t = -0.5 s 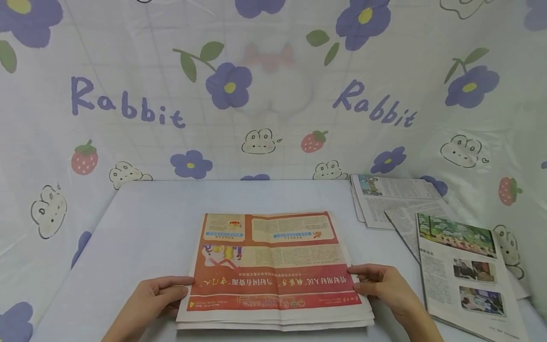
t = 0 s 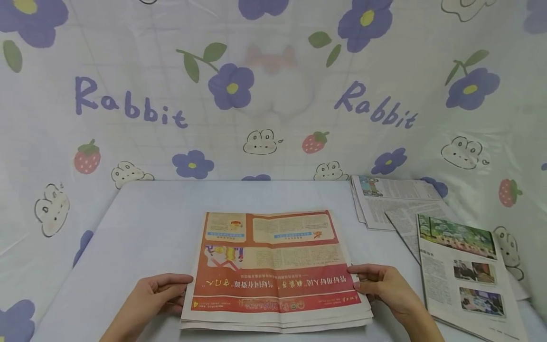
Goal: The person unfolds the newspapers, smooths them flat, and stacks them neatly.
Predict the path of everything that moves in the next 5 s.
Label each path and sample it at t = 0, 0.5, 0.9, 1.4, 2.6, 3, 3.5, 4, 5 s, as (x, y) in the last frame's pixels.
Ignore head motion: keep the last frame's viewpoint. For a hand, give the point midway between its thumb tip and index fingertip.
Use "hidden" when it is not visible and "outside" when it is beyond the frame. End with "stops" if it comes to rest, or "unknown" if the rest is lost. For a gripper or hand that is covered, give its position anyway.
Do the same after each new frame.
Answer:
left hand: (203, 271) (205, 273) (209, 276) (212, 281) (207, 271) (206, 267) stops
right hand: (347, 266) (347, 267) (347, 267) (346, 266) (349, 256) (353, 251) (350, 257) (349, 257) (352, 252)

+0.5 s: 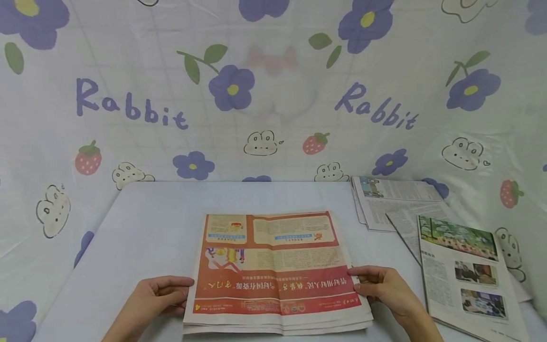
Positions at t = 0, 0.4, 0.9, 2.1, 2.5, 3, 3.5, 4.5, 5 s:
left hand: (205, 275) (210, 277) (213, 283) (208, 273) (206, 269) (204, 268) (205, 267) (205, 265) (204, 263)
right hand: (347, 268) (347, 268) (346, 268) (350, 257) (354, 252) (351, 258) (349, 259) (352, 253) (353, 254)

